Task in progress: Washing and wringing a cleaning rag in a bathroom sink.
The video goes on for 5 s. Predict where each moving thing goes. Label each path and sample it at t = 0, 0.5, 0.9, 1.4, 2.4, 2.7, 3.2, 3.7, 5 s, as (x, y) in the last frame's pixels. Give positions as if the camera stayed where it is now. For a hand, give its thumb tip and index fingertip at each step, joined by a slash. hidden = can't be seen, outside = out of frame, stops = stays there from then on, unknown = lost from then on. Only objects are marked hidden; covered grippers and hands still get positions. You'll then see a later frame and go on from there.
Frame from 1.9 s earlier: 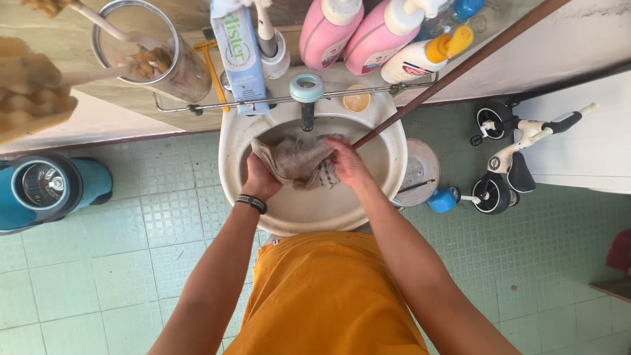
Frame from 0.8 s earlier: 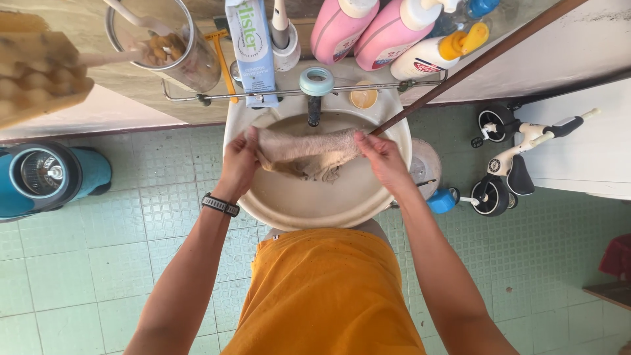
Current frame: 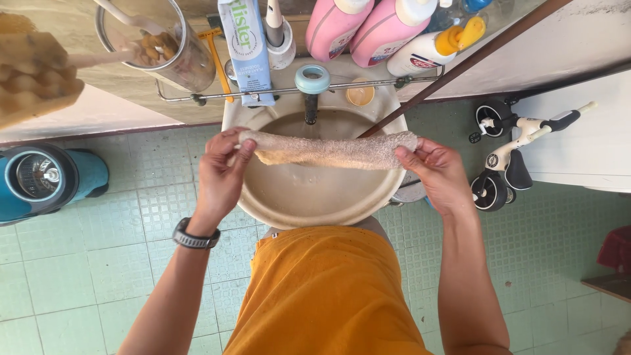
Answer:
beige cleaning rag: (325, 151) (289, 151) (312, 152) (292, 152) (323, 155) (314, 139) (328, 137) (314, 160) (331, 136)
left hand: (254, 146)/(253, 140) (316, 125)/(312, 130) (297, 131)/(311, 137) (241, 156)/(248, 165) (312, 136)/(330, 138) (282, 142)/(299, 158) (302, 116)/(317, 122) (308, 133)/(322, 145) (333, 148)/(327, 124)
right hand: (400, 151)/(395, 144) (317, 149)/(313, 143) (324, 137)/(301, 145) (343, 114)/(336, 120) (327, 123)/(306, 127) (348, 106)/(330, 111) (359, 135)/(346, 133) (304, 121)/(316, 113) (356, 123)/(347, 119)

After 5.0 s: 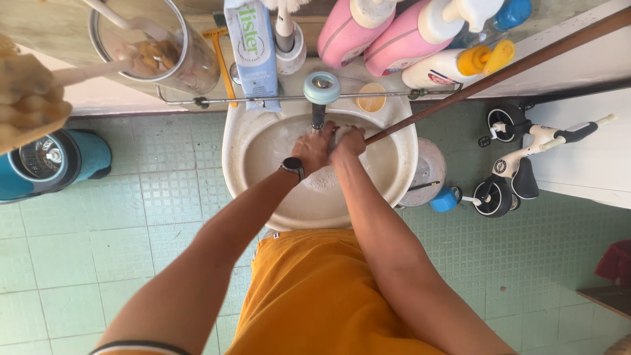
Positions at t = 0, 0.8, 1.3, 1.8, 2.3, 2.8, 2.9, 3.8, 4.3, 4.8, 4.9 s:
beige cleaning rag: (333, 141) (319, 149) (315, 160) (320, 174) (315, 144) (320, 147) (318, 147) (314, 153) (275, 182) (322, 160) (323, 163)
left hand: (335, 155)/(330, 129) (318, 162)/(313, 141) (311, 135)/(325, 144) (317, 138)/(336, 153) (327, 162)/(319, 149) (288, 123)/(293, 139) (287, 120)/(291, 131) (297, 138)/(310, 153) (258, 159)/(289, 161) (298, 142)/(310, 158) (304, 134)/(336, 146)
right hand: (360, 127)/(351, 123) (331, 147)/(323, 151) (318, 147)/(317, 145) (348, 145)/(322, 147) (342, 116)/(322, 118) (344, 135)/(335, 131) (343, 141)/(342, 127) (339, 151)/(329, 147) (321, 126)/(305, 129) (326, 155)/(325, 159) (319, 183)/(324, 166)

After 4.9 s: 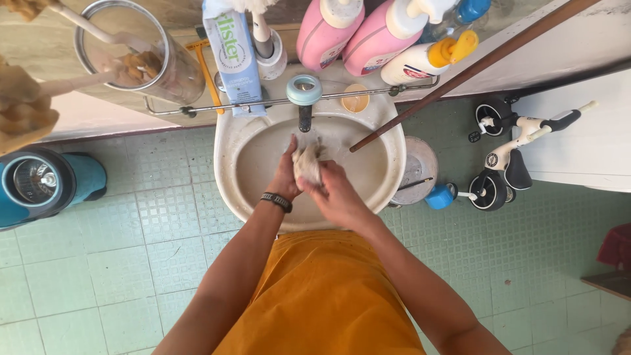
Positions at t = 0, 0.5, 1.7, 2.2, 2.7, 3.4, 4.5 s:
beige cleaning rag: (308, 164) (321, 156) (312, 146) (300, 172) (305, 147) (308, 159) (318, 142)
left hand: (289, 138)/(321, 148) (301, 137)/(319, 137) (326, 152)/(314, 136) (311, 159)/(314, 168) (314, 165)/(307, 161) (317, 145)/(321, 151) (312, 156)/(298, 133)
right hand: (301, 182)/(306, 166) (349, 141)/(345, 147) (327, 124)/(317, 123) (304, 134)/(294, 144) (312, 123)/(311, 129) (328, 133)/(312, 135) (342, 138)/(332, 135)

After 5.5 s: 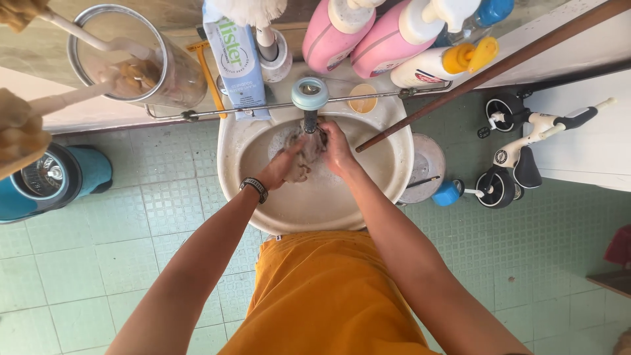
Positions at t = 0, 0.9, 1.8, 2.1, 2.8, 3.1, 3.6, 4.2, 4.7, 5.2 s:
beige cleaning rag: (307, 153) (325, 140) (311, 149) (317, 152) (297, 162) (296, 161) (335, 162) (304, 168) (331, 155) (310, 164)
left hand: (304, 135)/(315, 149) (323, 152)/(316, 140) (288, 140)/(296, 138) (304, 136)/(300, 144) (262, 151)/(278, 167) (262, 141)/(267, 159) (295, 126)/(307, 142) (286, 155)/(311, 162) (318, 131)/(327, 130) (314, 152)/(323, 157)
right hand: (324, 124)/(315, 124) (333, 120)/(344, 119) (329, 136)/(321, 135) (334, 141)/(340, 134) (322, 142)/(289, 154) (330, 121)/(324, 136) (361, 142)/(352, 153) (324, 115)/(309, 132) (355, 134)/(344, 147) (308, 133)/(301, 136)

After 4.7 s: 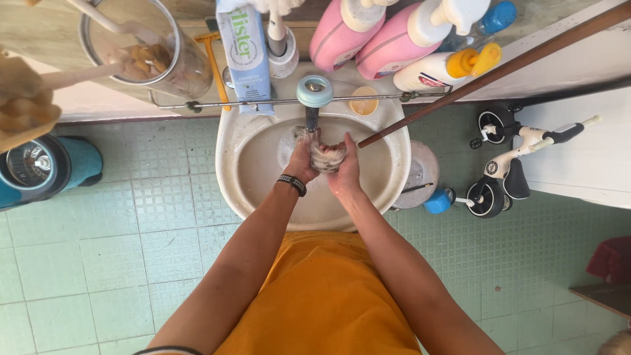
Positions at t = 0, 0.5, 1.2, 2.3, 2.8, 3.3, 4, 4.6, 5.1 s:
beige cleaning rag: (325, 155) (305, 162) (314, 167) (307, 146) (301, 162) (327, 194) (323, 203) (302, 183) (274, 174)
left hand: (313, 130)/(322, 130) (309, 151)/(318, 156) (316, 166)/(332, 172) (314, 157)/(303, 148) (315, 158)/(316, 158) (327, 190)/(351, 197) (336, 205)/(341, 203) (324, 186)/(303, 178) (300, 191)/(297, 185)
right hand: (350, 135)/(339, 147) (304, 132)/(296, 135) (328, 139)/(301, 140) (304, 142)/(317, 132) (311, 116)/(314, 103) (361, 163)/(320, 161) (304, 168)/(320, 181) (288, 162)/(297, 175) (244, 179)/(259, 169)

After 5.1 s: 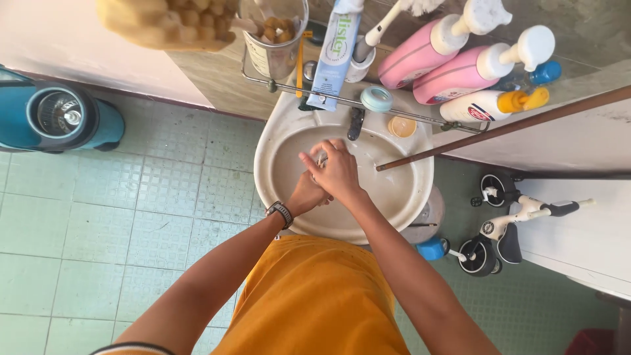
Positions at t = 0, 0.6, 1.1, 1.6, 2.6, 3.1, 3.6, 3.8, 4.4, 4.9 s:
beige cleaning rag: (321, 164) (303, 183) (287, 176) (279, 175) (277, 170) (295, 170) (269, 174) (268, 179) (262, 183) (271, 180)
small round metal drain plug: (310, 71) (302, 70) (295, 69) (309, 129) (356, 145) (373, 152) (297, 171) (299, 184) (328, 178) (353, 173)
left hand: (336, 187)/(331, 183) (317, 201)/(305, 181) (303, 192)/(289, 175) (297, 188)/(285, 176) (289, 168)/(287, 162) (301, 165)/(301, 164) (265, 169)/(279, 164) (262, 170)/(276, 166) (258, 175)/(271, 170) (266, 172)/(280, 170)
right hand: (302, 156)/(316, 152) (308, 74)/(309, 73) (289, 79)/(297, 70) (300, 142)/(313, 119) (351, 151)/(359, 133) (367, 150)/(375, 141) (330, 169)/(339, 157) (329, 176)/(338, 165) (280, 149)/(284, 146) (347, 179)/(357, 167)

